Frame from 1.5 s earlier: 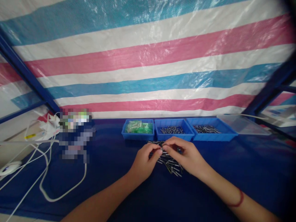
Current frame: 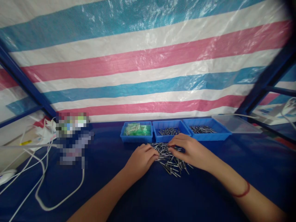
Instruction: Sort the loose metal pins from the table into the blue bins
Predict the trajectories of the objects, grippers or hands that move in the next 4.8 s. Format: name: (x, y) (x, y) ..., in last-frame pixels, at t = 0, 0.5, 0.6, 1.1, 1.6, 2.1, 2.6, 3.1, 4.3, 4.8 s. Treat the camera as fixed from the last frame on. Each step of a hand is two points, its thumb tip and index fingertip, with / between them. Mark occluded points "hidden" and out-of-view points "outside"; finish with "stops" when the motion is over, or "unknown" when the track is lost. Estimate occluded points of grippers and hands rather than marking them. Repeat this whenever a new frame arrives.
metal pin: hidden (160, 149) (161, 149) (162, 150) (195, 118) hidden hidden hidden hidden hidden
metal pin: hidden hidden hidden hidden hidden hidden (160, 149) (160, 152) (195, 125) hidden
left hand: (158, 156)/(160, 158) (158, 152)/(160, 148) (158, 152)/(160, 149) (159, 153)/(159, 154) (162, 166)/(164, 161) (159, 156)/(160, 156) (157, 151)/(158, 151) (161, 156)/(161, 156) (158, 159)/(161, 158) (157, 160)/(157, 160)
right hand: (171, 149)/(168, 148) (166, 151)/(165, 154) (167, 149)/(166, 151) (167, 149)/(165, 151) (198, 123)/(197, 124) (180, 135)/(178, 133) (166, 147)/(164, 150) (164, 150)/(162, 150) (199, 123)/(200, 123) (170, 145)/(167, 146)

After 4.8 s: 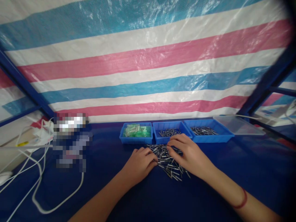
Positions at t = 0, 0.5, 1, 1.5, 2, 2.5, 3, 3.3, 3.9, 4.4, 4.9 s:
metal pin: hidden (158, 155) (160, 151) (161, 154) (161, 153) (187, 124) hidden hidden hidden hidden hidden
left hand: (157, 163)/(157, 163) (156, 154)/(156, 155) (156, 155)/(158, 152) (161, 158)/(162, 158) (159, 156)/(158, 157) (162, 173)/(162, 156) (160, 167)/(159, 166) (159, 160)/(159, 161) (157, 153)/(157, 154) (156, 152)/(156, 150) (156, 152)/(158, 151)
right hand: (170, 148)/(167, 149) (162, 160)/(159, 157) (165, 151)/(164, 153) (163, 152)/(164, 155) (164, 151)/(163, 154) (192, 128)/(192, 129) (187, 131)/(186, 128) (168, 150)/(166, 146) (165, 152)/(165, 154) (162, 156)/(159, 159) (161, 156)/(160, 159)

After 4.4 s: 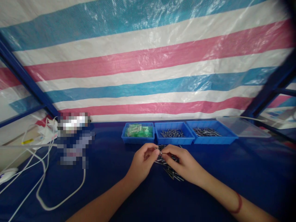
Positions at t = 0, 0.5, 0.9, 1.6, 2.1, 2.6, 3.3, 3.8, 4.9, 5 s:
metal pin: (160, 153) (161, 153) (177, 131) hidden hidden hidden hidden hidden hidden hidden
metal pin: hidden hidden hidden hidden (160, 155) (162, 152) (163, 150) (200, 123) hidden hidden
left hand: (158, 152)/(158, 150) (158, 152)/(160, 151) (160, 159)/(161, 153) (159, 161)/(162, 161) (157, 156)/(161, 157) (159, 154)/(162, 154) (160, 155)/(160, 155) (153, 164)/(154, 157) (162, 159)/(163, 157) (162, 159)/(162, 160)
right hand: (164, 156)/(161, 159) (164, 156)/(162, 159) (182, 136)/(182, 137) (190, 132)/(189, 131) (164, 160)/(163, 159) (167, 153)/(165, 157) (166, 152)/(165, 153) (203, 127)/(204, 128) (167, 153)/(165, 156) (167, 152)/(166, 155)

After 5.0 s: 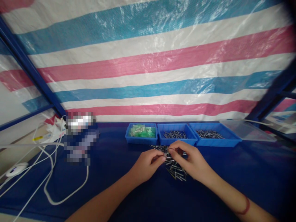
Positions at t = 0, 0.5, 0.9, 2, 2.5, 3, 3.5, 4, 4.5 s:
metal pin: (167, 154) (164, 152) (186, 129) hidden hidden hidden hidden hidden hidden
metal pin: hidden hidden hidden hidden (163, 154) (166, 156) (166, 156) (167, 152) (206, 131)
left hand: (165, 158)/(165, 159) (162, 154)/(162, 155) (164, 160)/(165, 156) (161, 158)/(164, 158) (164, 157)/(163, 149) (167, 161)/(167, 159) (167, 161)/(167, 160) (163, 154)/(163, 155) (163, 164)/(164, 158)
right hand: (170, 151)/(169, 154) (168, 154)/(166, 155) (190, 134)/(189, 134) (171, 153)/(170, 153) (166, 156)/(164, 156) (169, 153)/(167, 155) (168, 154)/(166, 156) (172, 153)/(171, 156) (209, 130)/(212, 133)

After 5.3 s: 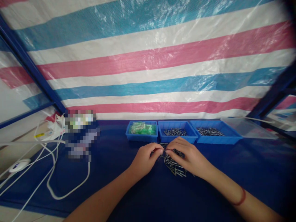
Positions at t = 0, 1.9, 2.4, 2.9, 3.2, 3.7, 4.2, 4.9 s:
metal pin: hidden hidden (163, 151) (163, 151) (163, 151) (196, 123) hidden hidden
left hand: (161, 151)/(165, 151) (163, 153)/(164, 152) (162, 150)/(165, 147) (161, 149)/(163, 150) (161, 148)/(163, 149) (160, 150)/(163, 150) (162, 157)/(163, 156) (161, 153)/(163, 155)
right hand: (169, 154)/(165, 152) (190, 131)/(190, 131) (165, 155)/(164, 157) (165, 155)/(163, 157) (165, 154)/(165, 156) (199, 124)/(197, 128) (188, 133)/(186, 131) (169, 150)/(165, 152)

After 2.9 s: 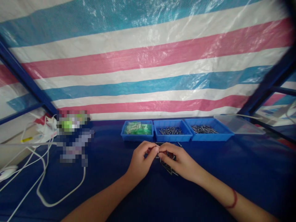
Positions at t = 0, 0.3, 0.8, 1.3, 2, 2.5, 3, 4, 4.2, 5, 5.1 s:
metal pin: (158, 152) (158, 151) (191, 122) hidden hidden hidden hidden hidden hidden hidden hidden
metal pin: hidden hidden hidden hidden hidden (158, 147) (159, 148) (184, 122) (208, 119) hidden hidden
left hand: (157, 149)/(158, 150) (156, 149)/(158, 149) (156, 150)/(158, 150) (157, 158)/(159, 156) (156, 153)/(159, 155) (156, 149)/(158, 147) (158, 150)/(160, 151) (158, 155)/(158, 148) (159, 159)/(160, 152) (155, 153)/(157, 155) (155, 151)/(157, 152)
right hand: (160, 155)/(158, 158) (160, 154)/(160, 156) (193, 123)/(191, 126) (182, 132)/(180, 131) (164, 150)/(161, 152) (162, 150)/(159, 151) (162, 148)/(163, 150) (191, 127)/(190, 128) (208, 122)/(209, 125) (186, 130)/(185, 131) (174, 139)/(172, 140)

